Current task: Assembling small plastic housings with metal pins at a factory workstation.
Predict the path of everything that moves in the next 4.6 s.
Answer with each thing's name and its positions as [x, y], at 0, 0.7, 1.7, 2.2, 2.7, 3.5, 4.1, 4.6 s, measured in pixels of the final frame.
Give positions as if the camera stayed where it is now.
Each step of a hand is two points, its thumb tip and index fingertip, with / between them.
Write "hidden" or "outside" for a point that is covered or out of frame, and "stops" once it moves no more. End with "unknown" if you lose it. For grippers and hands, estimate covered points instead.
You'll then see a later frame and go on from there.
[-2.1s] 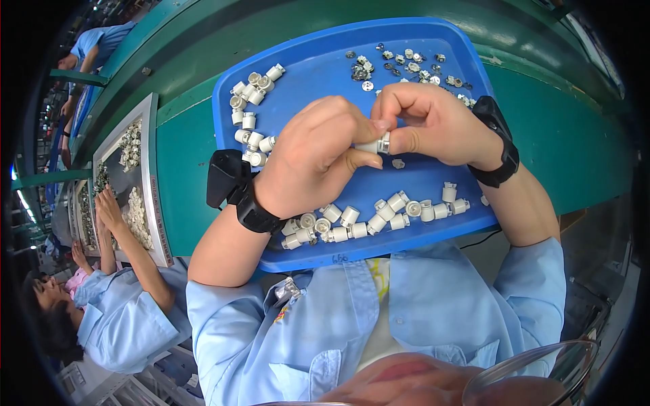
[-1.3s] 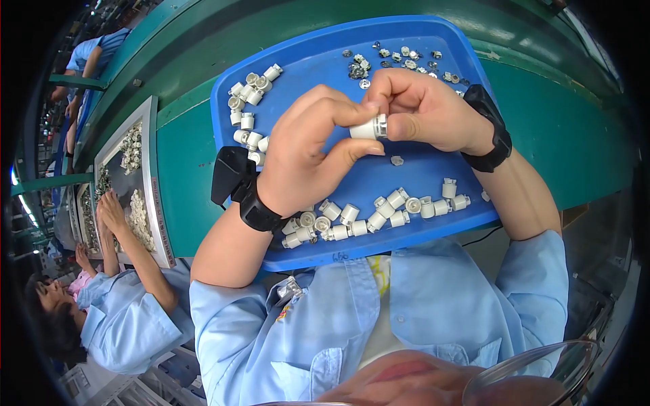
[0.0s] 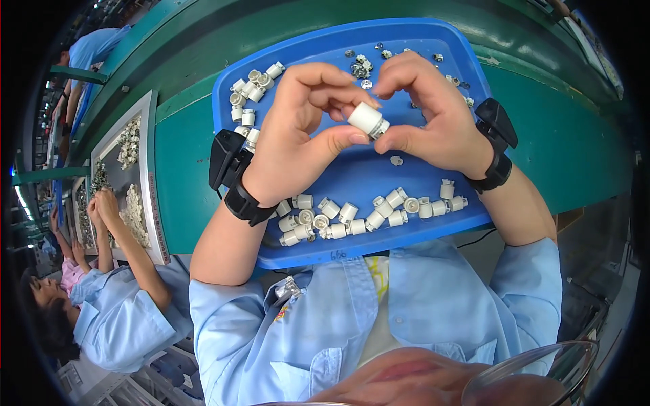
white cylindrical housing with metal cap: [368, 120] [381, 138] [373, 132] [411, 136] hidden hidden [386, 101] [386, 101]
left hand: [367, 137]/[351, 60] [376, 141]/[386, 72] [369, 137]/[381, 66] [379, 130]/[385, 77] [423, 221]/[443, 121] [426, 207]/[434, 122] [375, 106]/[390, 101] [372, 108]/[380, 105]
right hand: [383, 145]/[372, 102] [377, 168]/[362, 120] [376, 168]/[354, 112] [393, 162]/[389, 121] [380, 193]/[389, 179] [383, 185]/[389, 163] [378, 137]/[365, 78] [379, 139]/[364, 81]

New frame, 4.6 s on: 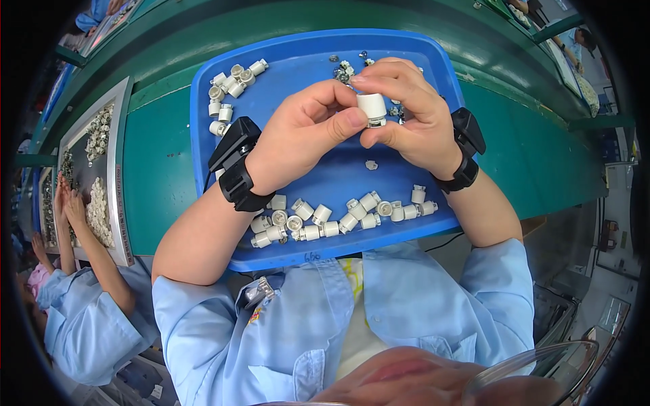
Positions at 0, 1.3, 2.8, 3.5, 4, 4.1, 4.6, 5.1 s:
white cylindrical housing with metal cap: [372, 109] [481, 237] [478, 231] [482, 234] [480, 234] [480, 234] [477, 230] [483, 221]
left hand: [359, 115]/[364, 113] [367, 140]/[376, 140] [364, 149]/[371, 154] [369, 155]/[372, 154] [371, 159]/[376, 159] [371, 160]/[375, 161] [369, 157]/[374, 163] [367, 150]/[374, 158]
right hand: [361, 146]/[353, 87] [480, 234]/[486, 231] [476, 238]/[482, 227] [475, 235]/[480, 228] [475, 235]/[483, 227] [474, 237]/[482, 230] [473, 238]/[480, 231] [473, 241]/[481, 236]

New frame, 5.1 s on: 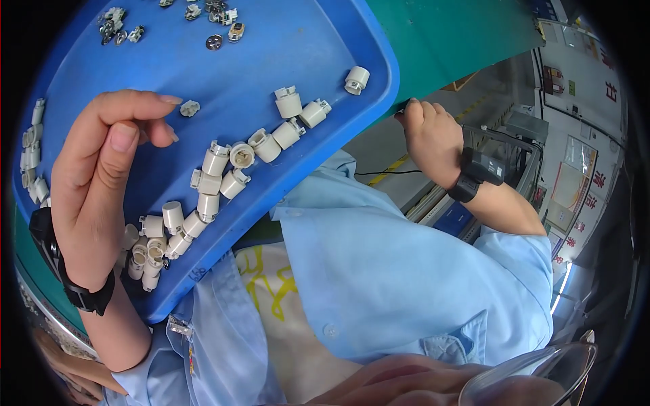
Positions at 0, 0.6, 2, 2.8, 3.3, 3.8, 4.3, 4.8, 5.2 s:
white cylindrical housing with metal cap: [414, 102] [436, 81] hidden hidden hidden hidden hidden hidden hidden
small white insert with metal pins: hidden hidden hidden hidden outside outside [102, 53] [86, 65] [93, 65]
left hand: [133, 124]/[167, 112] [152, 120]/[172, 102] [181, 137]/[187, 106] [167, 113]/[171, 86] [83, 70]/[94, 49] [96, 73]/[105, 56] [110, 62]/[112, 39] [100, 66]/[99, 45] [99, 67]/[96, 52]
right hand: [406, 120]/[415, 112] [414, 88]/[417, 34] unknown

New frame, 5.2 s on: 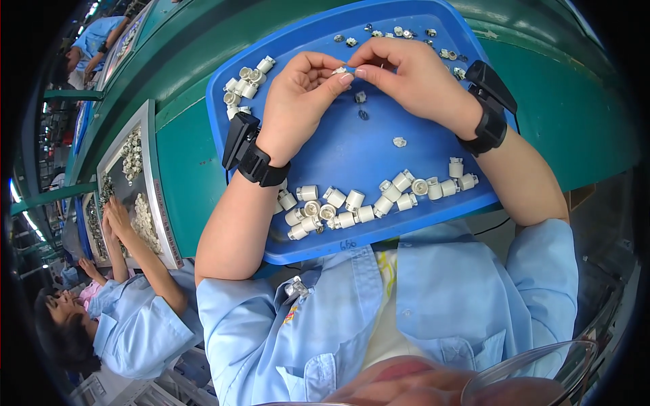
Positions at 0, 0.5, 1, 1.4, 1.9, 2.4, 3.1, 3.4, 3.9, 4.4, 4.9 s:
white cylindrical plastic housing: hidden hidden hidden hidden hidden hidden hidden [274, 70] [290, 66] [326, 70] [341, 91]
small white insert with metal pins: [340, 72] [335, 63] [352, 71] [349, 74] [348, 77] [353, 79] [361, 65] [360, 61] [364, 57] [358, 65] [352, 83]
white cylindrical plastic housing: [265, 65] [265, 65] [265, 65] [265, 65] [265, 65] [265, 65] [268, 64] [281, 69] stops
left hand: [347, 77]/[341, 64] [335, 72]/[331, 54] [349, 80]/[351, 60] [352, 86]/[351, 66] [346, 84]/[348, 70] [349, 90]/[331, 43] [265, 80]/[256, 67] [283, 78]/[274, 55] [311, 72]/[291, 44] [329, 75]/[330, 61] [325, 74]/[346, 76]
right hand: [361, 74]/[350, 63] [360, 76]/[348, 58] [367, 73]/[362, 62] [366, 76]/[362, 68] [361, 87]/[359, 74] [369, 86]/[360, 74] [370, 69]/[363, 61] [369, 67]/[363, 56] [369, 62]/[365, 56] [370, 72]/[358, 56] [366, 92]/[351, 71]

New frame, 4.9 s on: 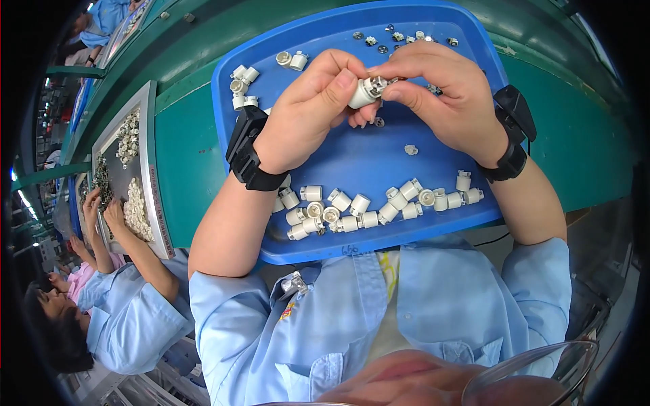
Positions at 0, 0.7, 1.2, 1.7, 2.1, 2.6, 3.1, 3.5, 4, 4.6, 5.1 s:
white cylindrical plastic housing: [363, 93] [360, 82] [359, 87] [360, 87] [348, 91] [337, 97] [372, 113] [382, 91] [387, 86] [406, 95] [414, 95]
left hand: [348, 73]/[368, 78] [354, 74]/[375, 73] [361, 93]/[368, 75] [357, 90]/[355, 74] [357, 90]/[357, 78] [358, 99]/[363, 81] [386, 126]/[371, 107] [378, 115]/[363, 98] [378, 118]/[358, 88] [373, 123]/[369, 98] [379, 119]/[369, 96]
right hand: [389, 97]/[377, 73] [394, 92]/[382, 66] [399, 100]/[389, 75] [396, 103]/[385, 83] [399, 106]/[385, 88] [392, 107]/[384, 85] [394, 122]/[402, 112] [392, 107]/[392, 99] [396, 102]/[382, 89] [401, 107]/[400, 97] [395, 112]/[391, 104]

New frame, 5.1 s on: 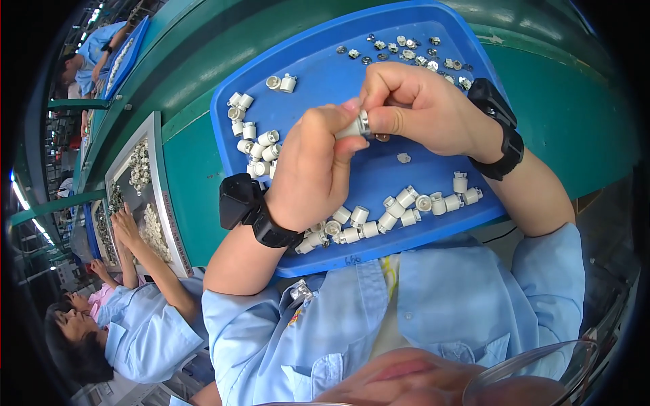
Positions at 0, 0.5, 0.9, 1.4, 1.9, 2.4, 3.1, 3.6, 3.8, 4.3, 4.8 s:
white cylindrical plastic housing: [352, 126] [309, 90] [359, 2] outside outside hidden hidden hidden hidden hidden hidden
white cylindrical plastic housing: [287, 83] [287, 83] [305, 91] [329, 102] [327, 90] [323, 79] [351, 121] [346, 121] [345, 120] [331, 133] [338, 133]
small white insert with metal pins: hidden [364, 117] [364, 117] [364, 117] [364, 114] [357, 58] [351, 104] [346, 101] [345, 101] [345, 108] [355, 105]
small round metal cap: hidden [367, 134] [367, 134] [367, 134] [366, 137] [367, 124] [371, 95] [370, 99] [369, 101] [367, 114] hidden
left hand: [361, 135]/[348, 114] [343, 95]/[328, 70] [324, 97]/[319, 72] [334, 109]/[337, 86] [338, 90]/[334, 68] [323, 74]/[326, 48] [352, 106]/[366, 95] [347, 105]/[359, 89] [341, 102]/[358, 97] [334, 92]/[354, 115] [341, 97]/[354, 105]
right hand: [372, 127]/[370, 119] [355, 85]/[348, 73] outside outside [374, 126]/[366, 113] [381, 67]/[369, 60] [370, 111]/[357, 94] [375, 103]/[370, 92] [375, 106]/[372, 94] [372, 116]/[368, 103] [372, 113]/[357, 96]

